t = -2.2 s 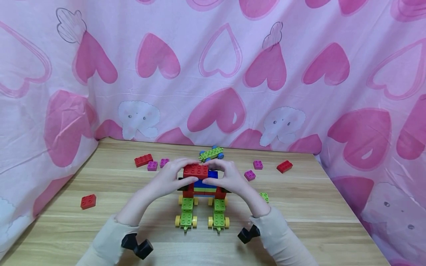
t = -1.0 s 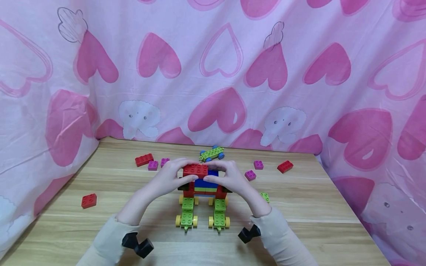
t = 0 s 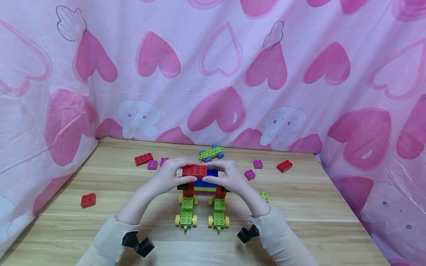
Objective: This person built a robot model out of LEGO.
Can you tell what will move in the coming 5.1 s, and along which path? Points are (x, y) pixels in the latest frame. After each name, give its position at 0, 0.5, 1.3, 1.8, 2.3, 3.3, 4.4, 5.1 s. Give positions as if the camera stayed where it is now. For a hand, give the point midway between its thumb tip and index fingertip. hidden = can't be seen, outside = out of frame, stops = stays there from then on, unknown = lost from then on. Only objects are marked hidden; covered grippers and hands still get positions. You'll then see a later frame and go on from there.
right hand: (202, 174) (202, 174) (202, 172) (216, 164) (249, 155) (284, 161) (285, 169) (283, 169)

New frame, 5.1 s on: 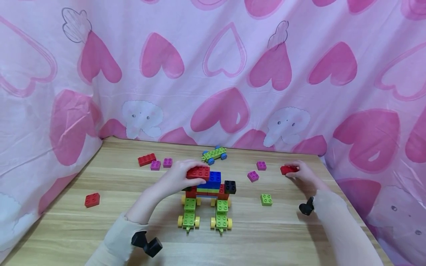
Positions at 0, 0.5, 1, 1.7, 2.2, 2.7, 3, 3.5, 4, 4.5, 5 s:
red 2x4 brick: (290, 170) (289, 170) (285, 166) (261, 158) (241, 156) (226, 165) (222, 171) (221, 172) stops
right hand: (287, 170) (286, 170) (281, 166) (259, 157) (236, 155) (220, 166) (215, 171) (213, 174) stops

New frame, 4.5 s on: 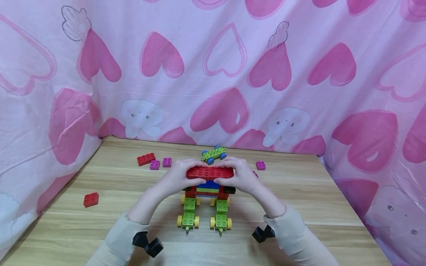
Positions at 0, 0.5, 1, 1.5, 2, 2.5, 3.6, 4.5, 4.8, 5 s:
left hand: (207, 174) (207, 175) (209, 175) (211, 175) (211, 175) (211, 175) (210, 174) (171, 153) (158, 153) (152, 153)

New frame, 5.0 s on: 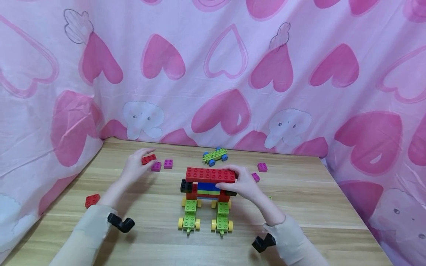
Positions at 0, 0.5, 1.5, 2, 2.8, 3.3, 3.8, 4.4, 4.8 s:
red 2x4 brick: (148, 160) (148, 160) (149, 160) (147, 160) (163, 146) (184, 145) (203, 155) (213, 166) (213, 169)
left hand: (153, 155) (147, 155) (146, 160) (144, 159) (161, 146) (182, 145) (202, 156) (211, 167) (211, 169)
right hand: (216, 179) (216, 180) (216, 179) (216, 179) (216, 179) (216, 175) (219, 166) (217, 166) (217, 170)

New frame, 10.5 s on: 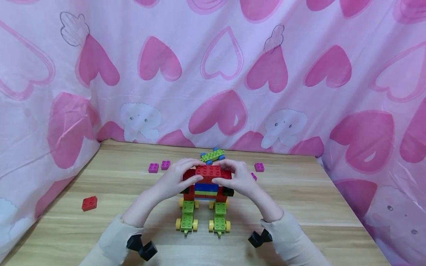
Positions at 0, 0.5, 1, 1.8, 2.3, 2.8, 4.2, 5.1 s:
magenta 2x2 brick: (154, 168) (154, 168) (154, 168) (154, 168) (154, 166) (153, 167) (160, 155) (176, 163)
left hand: (204, 172) (188, 161) (166, 158) (155, 164) (156, 165) (155, 166) (162, 157) (179, 165)
right hand: (212, 174) (212, 174) (210, 172) (203, 172) stops

